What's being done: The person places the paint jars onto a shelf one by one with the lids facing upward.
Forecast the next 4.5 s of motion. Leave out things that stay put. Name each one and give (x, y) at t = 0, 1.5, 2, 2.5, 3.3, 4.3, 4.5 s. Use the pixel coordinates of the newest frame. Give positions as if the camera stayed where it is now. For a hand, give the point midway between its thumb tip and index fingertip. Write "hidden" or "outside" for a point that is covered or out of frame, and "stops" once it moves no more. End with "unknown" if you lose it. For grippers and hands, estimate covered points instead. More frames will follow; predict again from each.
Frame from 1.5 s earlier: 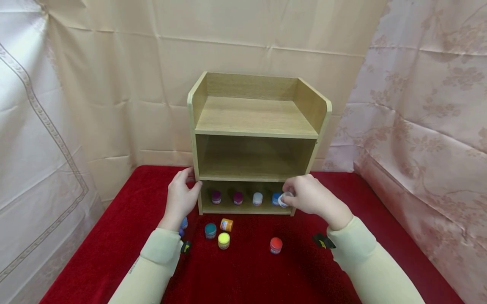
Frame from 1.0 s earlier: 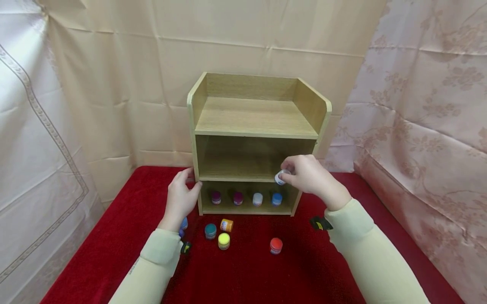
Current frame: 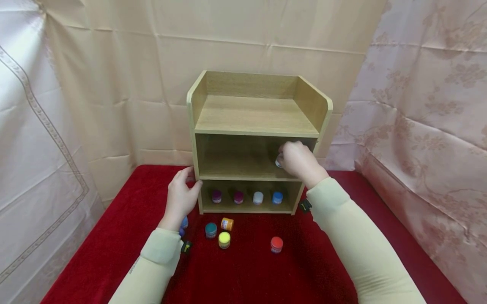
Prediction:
left hand: (200, 174) (199, 174) (198, 171) (212, 169) (267, 201) (281, 226) (282, 232)
right hand: (283, 159) (285, 159) (288, 160) (316, 157) (312, 164) (306, 171) (305, 171)

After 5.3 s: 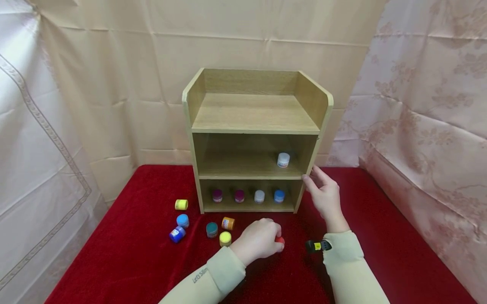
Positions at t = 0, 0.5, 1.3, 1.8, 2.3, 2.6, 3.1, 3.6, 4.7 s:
red paint jar: (279, 244) (278, 243) (273, 241) (272, 242) (274, 241) (275, 240) (275, 240) (275, 240) (260, 217)
left hand: (280, 245) (279, 245) (277, 238) (279, 224) (283, 236) (279, 243) (277, 242) (277, 241) (266, 217)

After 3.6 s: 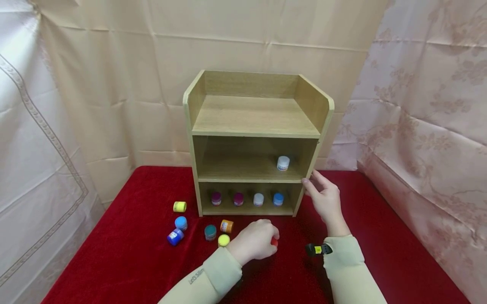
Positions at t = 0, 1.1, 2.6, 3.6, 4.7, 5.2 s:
red paint jar: (274, 243) (259, 220) (263, 169) (266, 160) stops
left hand: (276, 244) (266, 220) (268, 169) (267, 161) stops

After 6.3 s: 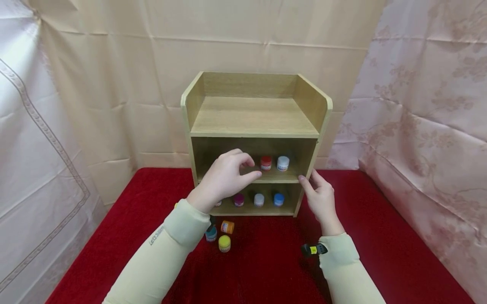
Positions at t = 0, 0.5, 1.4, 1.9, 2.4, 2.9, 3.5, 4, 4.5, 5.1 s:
left hand: (258, 171) (244, 191) (232, 207) (232, 222) (225, 240) (226, 243) (231, 244) (237, 232) (235, 241) (233, 243)

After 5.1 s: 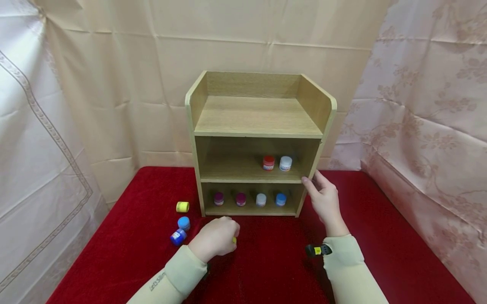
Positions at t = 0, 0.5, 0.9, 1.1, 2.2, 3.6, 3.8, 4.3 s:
yellow paint jar: (234, 241) (234, 240) (233, 233) (231, 228) (238, 206) (248, 162) stops
left hand: (235, 242) (236, 241) (236, 233) (235, 228) (243, 204) (251, 159) stops

